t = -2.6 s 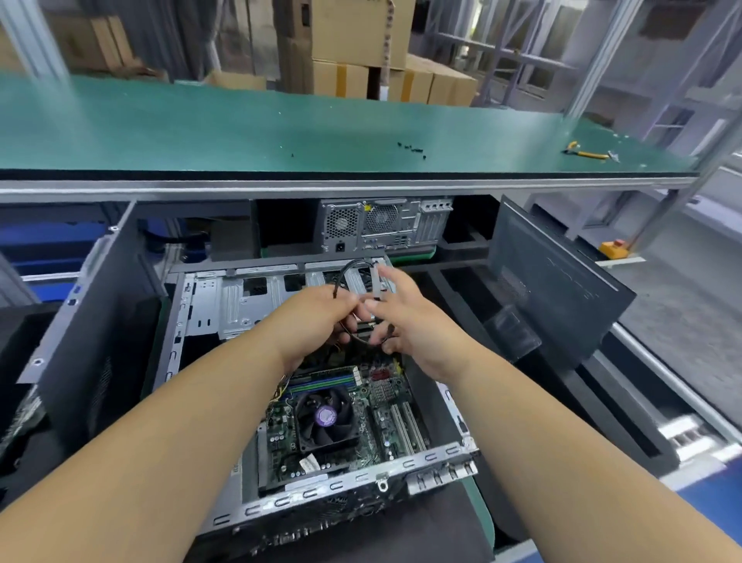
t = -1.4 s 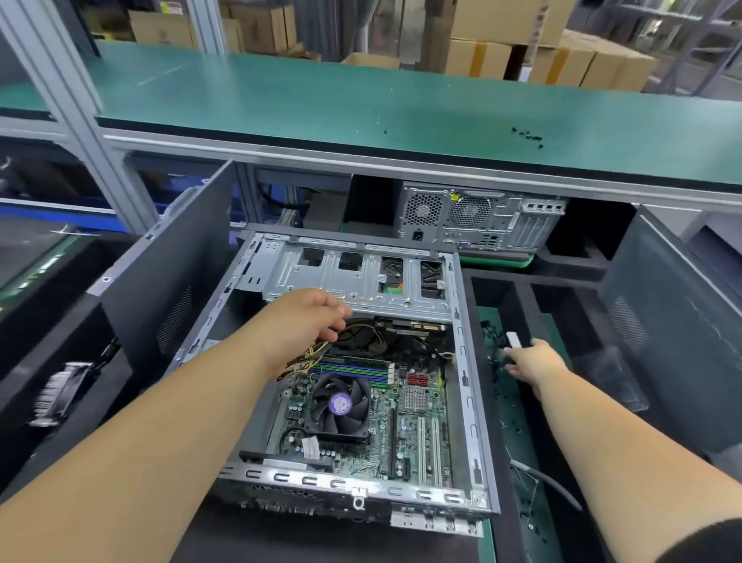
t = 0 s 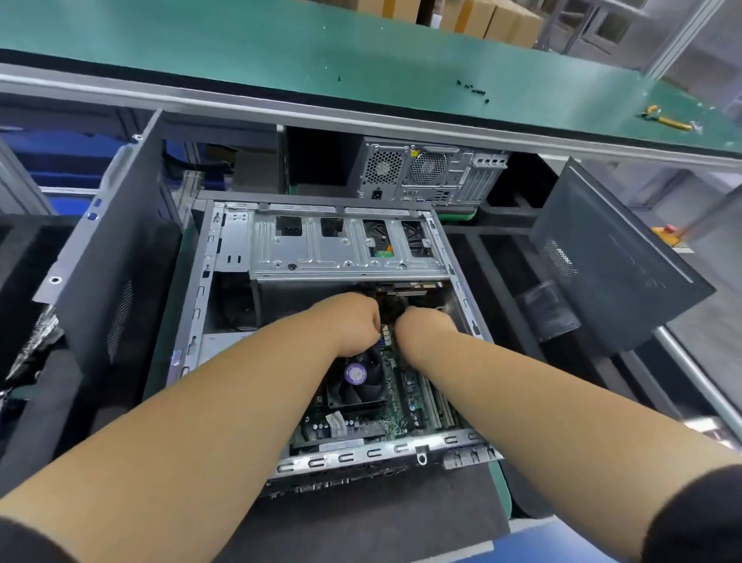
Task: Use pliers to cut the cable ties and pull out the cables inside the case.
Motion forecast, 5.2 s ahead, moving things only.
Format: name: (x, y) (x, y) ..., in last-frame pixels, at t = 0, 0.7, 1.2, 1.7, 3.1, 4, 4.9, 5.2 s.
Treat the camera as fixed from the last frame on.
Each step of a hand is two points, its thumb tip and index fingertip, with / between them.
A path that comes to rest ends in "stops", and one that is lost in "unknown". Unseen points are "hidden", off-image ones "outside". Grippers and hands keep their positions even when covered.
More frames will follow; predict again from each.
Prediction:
left hand: (372, 330)/(377, 333) (368, 324)/(374, 327) (367, 330)/(370, 338) (367, 330)/(370, 334) (417, 380)/(423, 376) (450, 426)/(466, 428) (418, 378)/(417, 377) (397, 396)/(406, 403)
right hand: (419, 342)/(410, 336) (424, 337)/(416, 337) (422, 325)/(417, 321) (424, 325)/(421, 317) (421, 296)/(415, 301) (489, 303)/(468, 301) (475, 308)/(458, 309) (472, 308)/(457, 309)

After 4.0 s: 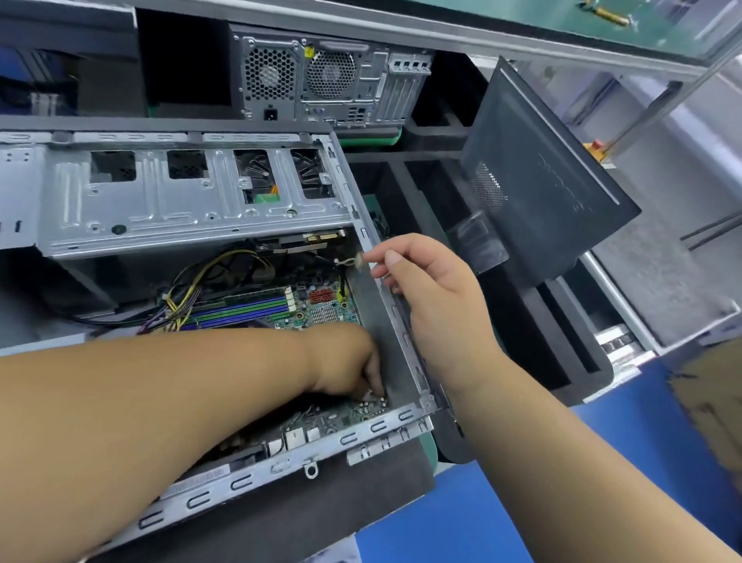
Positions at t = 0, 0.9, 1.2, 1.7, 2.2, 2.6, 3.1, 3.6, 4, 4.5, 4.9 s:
left hand: (368, 395)/(387, 393) (330, 347)/(331, 343) (303, 374)/(316, 378) (305, 397)/(309, 401) (219, 323)/(245, 310) (190, 292)/(214, 300) (194, 299)/(215, 305) (196, 294)/(208, 304) (198, 295)/(210, 305) (197, 293)/(209, 304) (200, 300)/(216, 308)
right hand: (392, 258)/(365, 259) (380, 264)/(358, 268) (375, 265)/(354, 269) (362, 275)/(344, 284) (316, 376)/(319, 374) (315, 402)/(312, 390) (312, 385)/(319, 387) (318, 403)/(325, 390) (318, 402)/(327, 406) (318, 401)/(325, 403) (303, 377)/(318, 367)

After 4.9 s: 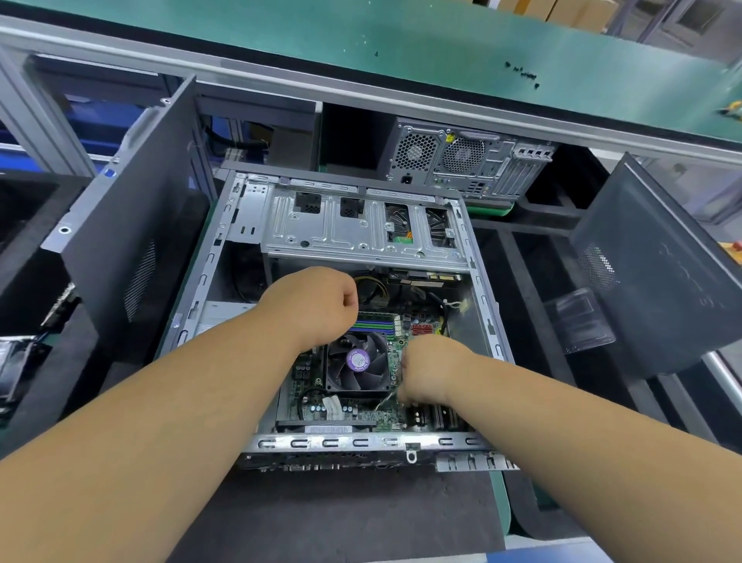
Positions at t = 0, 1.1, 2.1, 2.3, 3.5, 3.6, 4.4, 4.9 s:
yellow and black power cable with white connector: (368, 280) (350, 288) (351, 286) (349, 288) (345, 294) (342, 297) (295, 292) (319, 313)
left hand: (345, 304)/(353, 313) (313, 305)/(333, 305) (325, 308)/(331, 311) (323, 309)/(330, 311) (305, 299)/(330, 297) (301, 295)/(328, 292) (285, 278)/(308, 287) (298, 312)/(295, 320)
right hand: (400, 391)/(416, 385) (342, 421)/(324, 421) (312, 413)/(315, 418) (318, 410)/(323, 413) (357, 338)/(338, 345) (366, 316)/(349, 317) (320, 326)/(291, 317) (327, 326)/(308, 306)

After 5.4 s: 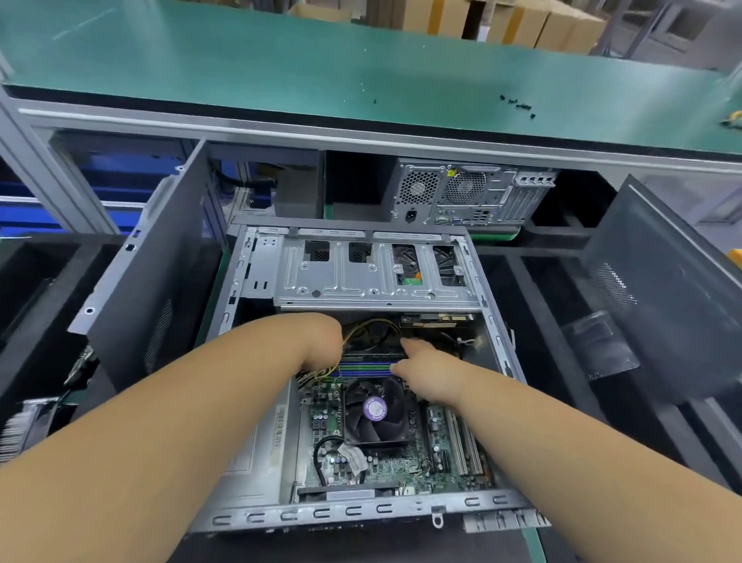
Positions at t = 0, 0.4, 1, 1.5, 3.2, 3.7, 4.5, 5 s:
yellow and black power cable with white connector: (351, 333) (352, 339) (366, 324) hidden hidden hidden hidden (357, 339)
left hand: (329, 348)/(332, 348) (331, 371)/(336, 366) (370, 366)/(369, 333) (371, 344)/(376, 342) (383, 329)/(383, 332) unknown
right hand: (396, 365)/(401, 346) (409, 357)/(407, 349) (409, 343)/(413, 346) (407, 344)/(413, 355) (412, 346)/(415, 360) (411, 346)/(415, 355) (413, 349)/(412, 353) (406, 364)/(407, 352)

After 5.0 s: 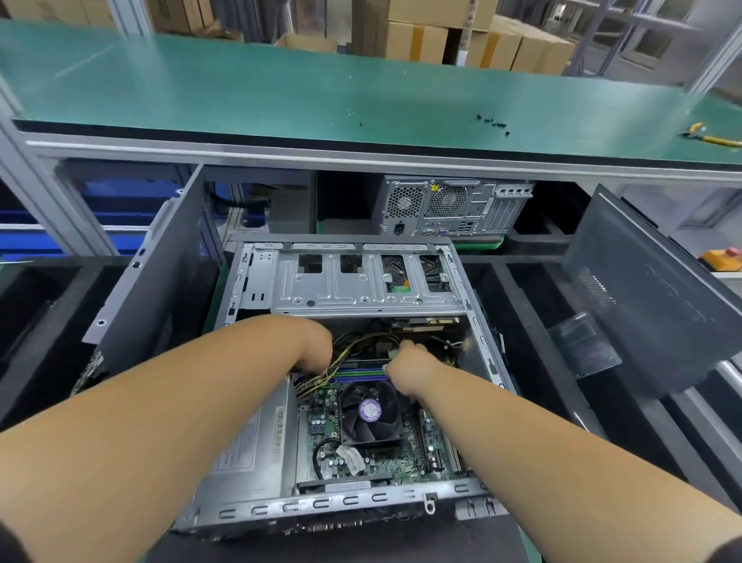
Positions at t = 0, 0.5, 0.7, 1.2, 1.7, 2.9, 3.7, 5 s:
yellow and black power cable with white connector: (351, 346) (346, 351) (345, 341) (309, 323) (239, 285) (288, 280) (277, 290) (277, 290)
left hand: (321, 364)/(318, 351) (309, 359)/(319, 351) (313, 361)/(325, 339) (307, 343)/(316, 316) (250, 294)/(247, 294) (288, 287)/(294, 264) (313, 338)/(327, 337) (350, 349)/(337, 340)
right hand: (399, 368)/(400, 357) (391, 360)/(393, 356) (384, 359)/(386, 356) (329, 321)/(315, 322) (279, 297)/(253, 255) (384, 300)/(355, 306) (359, 359)/(372, 335) (392, 354)/(375, 346)

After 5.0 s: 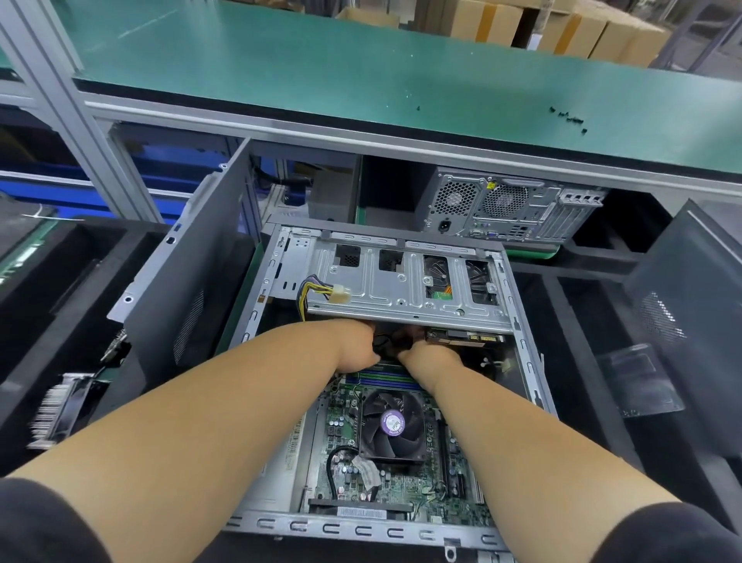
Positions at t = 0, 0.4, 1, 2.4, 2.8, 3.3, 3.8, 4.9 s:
left hand: (378, 353)/(365, 339) (358, 336)/(355, 339) (358, 338)/(354, 340) (356, 334)/(353, 338) (360, 336)/(355, 339) (362, 336)/(355, 341) (355, 338)/(355, 342) (392, 396)/(397, 353)
right hand: (421, 362)/(403, 350) (402, 350)/(412, 354) (405, 349)/(412, 353) (400, 348)/(403, 336) (401, 347)/(403, 332) (398, 348)/(403, 328) (399, 346)/(404, 326) (406, 355)/(413, 351)

